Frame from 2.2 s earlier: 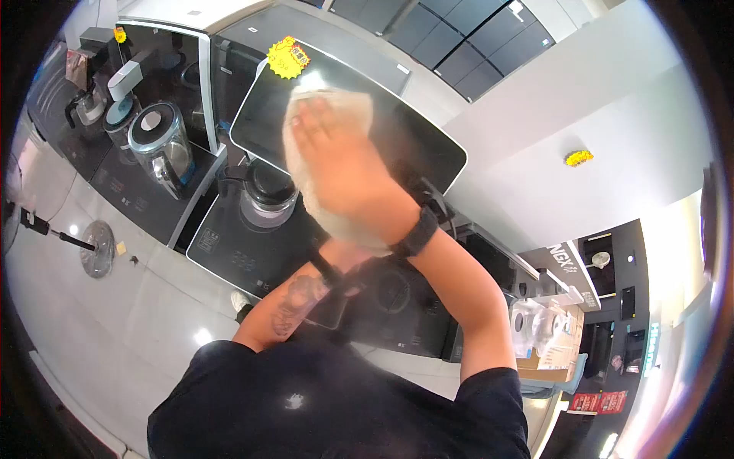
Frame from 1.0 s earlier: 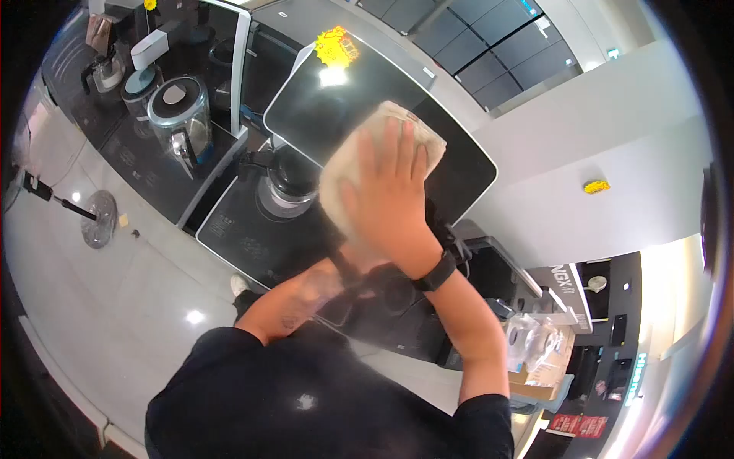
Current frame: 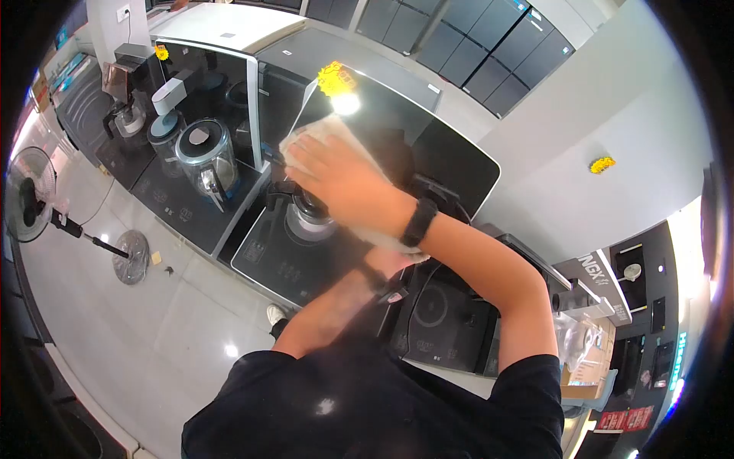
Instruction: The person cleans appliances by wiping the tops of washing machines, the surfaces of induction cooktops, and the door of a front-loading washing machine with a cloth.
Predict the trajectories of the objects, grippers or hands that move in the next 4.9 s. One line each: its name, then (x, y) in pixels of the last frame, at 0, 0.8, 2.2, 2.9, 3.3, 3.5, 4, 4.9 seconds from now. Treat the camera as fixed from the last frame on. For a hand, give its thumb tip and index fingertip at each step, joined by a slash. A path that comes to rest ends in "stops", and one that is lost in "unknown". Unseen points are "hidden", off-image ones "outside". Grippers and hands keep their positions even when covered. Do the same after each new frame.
beige cleaning cloth: (344, 172) (390, 160) (382, 194) (363, 189) (386, 162) (362, 166) (349, 168) (276, 307)
right hand: (326, 198)/(291, 167) (344, 169)/(345, 119) (364, 218)/(349, 177) (348, 218)/(339, 176) (351, 171)/(364, 124) (315, 174)/(315, 132) (302, 171)/(312, 128) (311, 280)/(307, 261)

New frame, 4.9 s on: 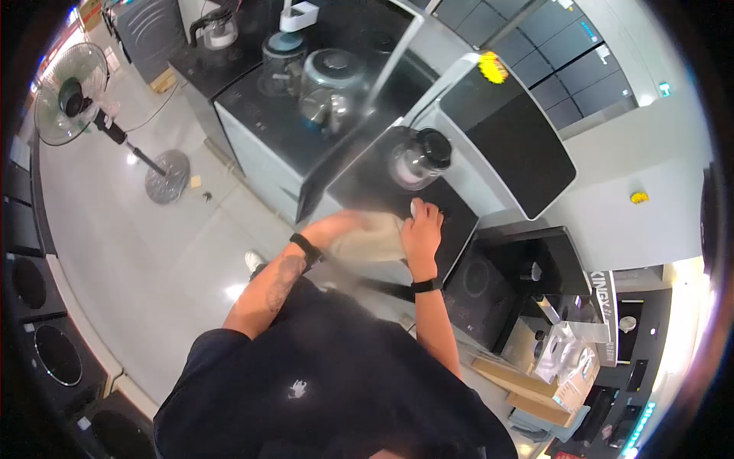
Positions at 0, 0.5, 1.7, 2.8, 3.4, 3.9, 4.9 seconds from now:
beige cleaning cloth: (370, 239) (277, 210) (197, 110) (82, 100) (66, 96) (60, 105) (35, 154)
left hand: (365, 222)/(373, 222) (263, 210)/(270, 195) (170, 120)/(176, 120) (70, 119)/(70, 117) (65, 109)/(67, 107) (60, 118)/(63, 112) (34, 162)/(37, 158)
right hand: (412, 220)/(413, 203) (322, 185)/(321, 174) (222, 105)/(221, 85) (102, 75)/(96, 74) (64, 89)/(63, 84) (63, 95)/(58, 96) (32, 143)/(37, 139)

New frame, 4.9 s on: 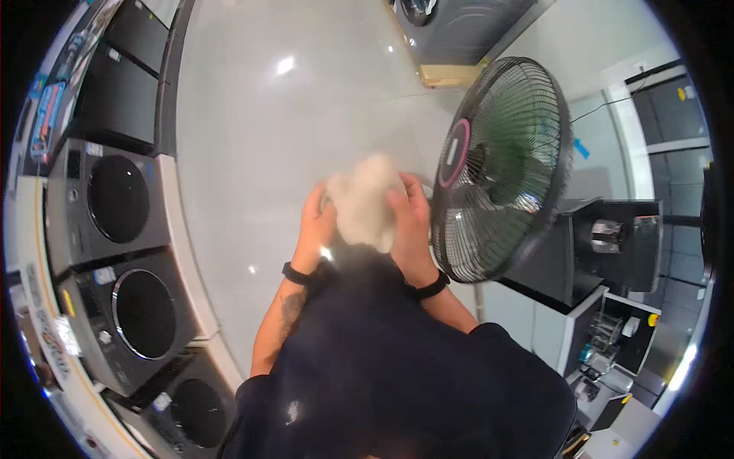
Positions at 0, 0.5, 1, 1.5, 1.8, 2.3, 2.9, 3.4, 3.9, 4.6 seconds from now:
beige cleaning cloth: (364, 203) (372, 155) (325, 83) (211, 43) (190, 37) (177, 15) (133, 49) (118, 57) (119, 60) (111, 64)
left hand: (336, 199)/(338, 185) (343, 138)/(351, 134) (304, 75)/(313, 69) (184, 56)/(187, 57) (167, 45)/(170, 48) (169, 23)/(170, 26) (119, 60)/(117, 65) (113, 57)/(113, 59) (116, 62)/(115, 65) (102, 65)/(102, 66)
right hand: (386, 192)/(386, 173) (394, 159)/(405, 146) (338, 74)/(353, 68) (232, 33)/(233, 24) (211, 26)/(210, 22) outside (139, 39)/(145, 38) (122, 53)/(123, 53) (116, 59)/(117, 57) (117, 58)/(118, 58)

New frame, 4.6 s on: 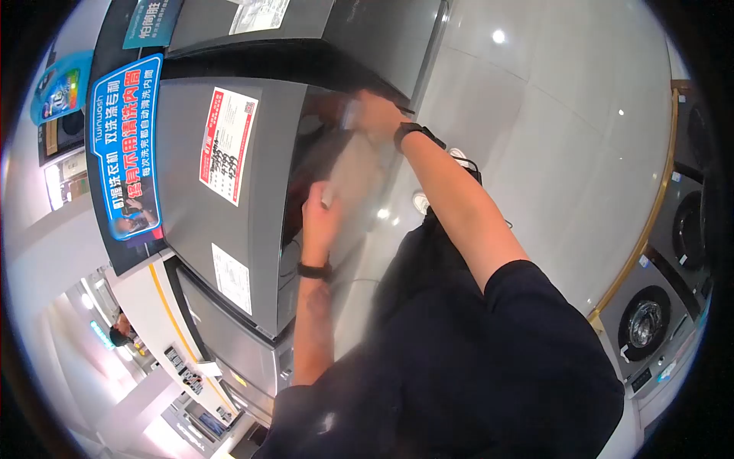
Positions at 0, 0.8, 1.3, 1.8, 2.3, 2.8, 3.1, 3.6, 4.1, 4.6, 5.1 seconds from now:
beige cleaning cloth: (356, 174) (354, 165) (354, 166) (375, 164) (361, 163) (358, 165) (388, 188) (428, 224) (516, 256) (514, 255) (435, 259)
dark square washing machine door: (315, 207) (315, 207) (315, 207) (315, 207) (323, 199) (342, 194) (387, 187) (402, 216) (419, 240) (411, 270) (411, 270)
left hand: (338, 199)/(332, 189) (337, 190)/(330, 184) (336, 192)/(329, 185) (369, 201)/(360, 194) (340, 193)/(334, 181) (336, 193)/(332, 182) (345, 189)/(340, 177) (408, 225)/(410, 216) (487, 312)/(495, 293) (525, 284)/(530, 268) (403, 262)/(400, 248)
right hand: (363, 115)/(360, 101) (364, 115)/(365, 103) (362, 115)/(363, 99) (368, 115)/(365, 99) (369, 114)/(368, 101) (368, 112)/(366, 100) (421, 140)/(416, 129) (468, 166)/(470, 158) (554, 201)/(554, 197) (505, 221)/(503, 221) (464, 250)/(452, 237)

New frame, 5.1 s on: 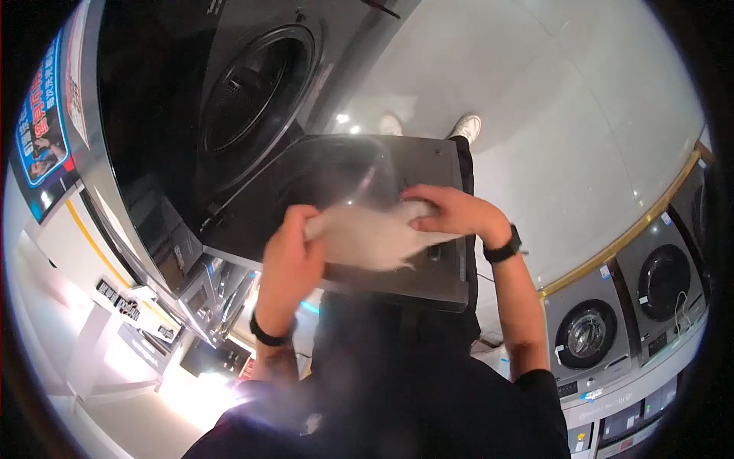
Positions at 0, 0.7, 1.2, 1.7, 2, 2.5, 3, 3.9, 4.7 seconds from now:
beige cleaning cloth: (367, 236) (351, 199) (327, 212) (340, 230) (342, 230) (351, 232) (359, 234) (371, 234) (357, 214)
left hand: (313, 239)/(313, 215) (321, 251)/(313, 236) (320, 255)/(308, 244) (319, 267)/(311, 257) (318, 268)/(311, 257) (319, 273)/(310, 262) (317, 284)/(308, 277) (321, 292)/(313, 282) (325, 280)/(319, 268)
right hand: (416, 227)/(403, 200) (384, 149)/(372, 133) (312, 168)/(316, 162) (344, 184)/(335, 179) (343, 184)/(333, 179) (354, 185)/(344, 182) (364, 187)/(352, 176) (369, 193)/(353, 171) (367, 173)/(371, 162)

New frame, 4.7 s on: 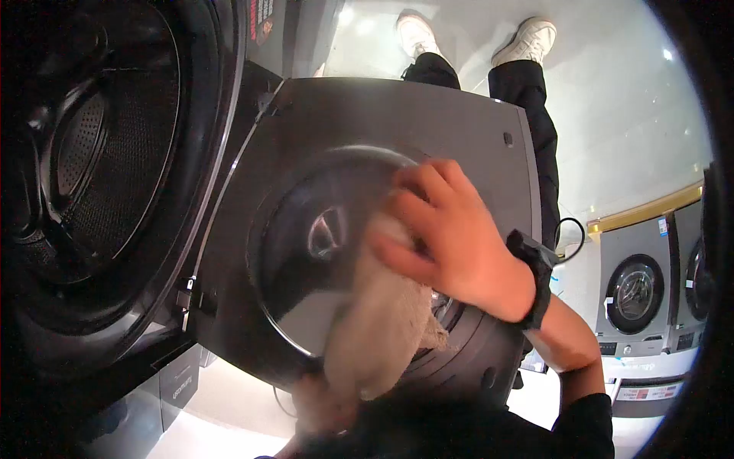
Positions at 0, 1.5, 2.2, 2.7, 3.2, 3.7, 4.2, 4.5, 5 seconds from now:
beige cleaning cloth: (381, 316) (330, 314) (334, 339) (321, 356) (316, 337) (324, 350) (308, 398) outside (277, 378)
left hand: (349, 388)/(337, 387) (337, 399)/(318, 395) (347, 402)/(330, 394) (338, 400)/(322, 387) (321, 385)/(301, 373) (331, 388)/(314, 384) outside outside (304, 449)/(310, 458)
right hand: (389, 242)/(395, 209) (295, 213)/(308, 176) (312, 245)/(325, 225) (273, 284)/(316, 244) (292, 250)/(324, 214) (284, 288)/(319, 244) (275, 270)/(306, 233) (313, 327)/(317, 305) (310, 292)/(308, 261)

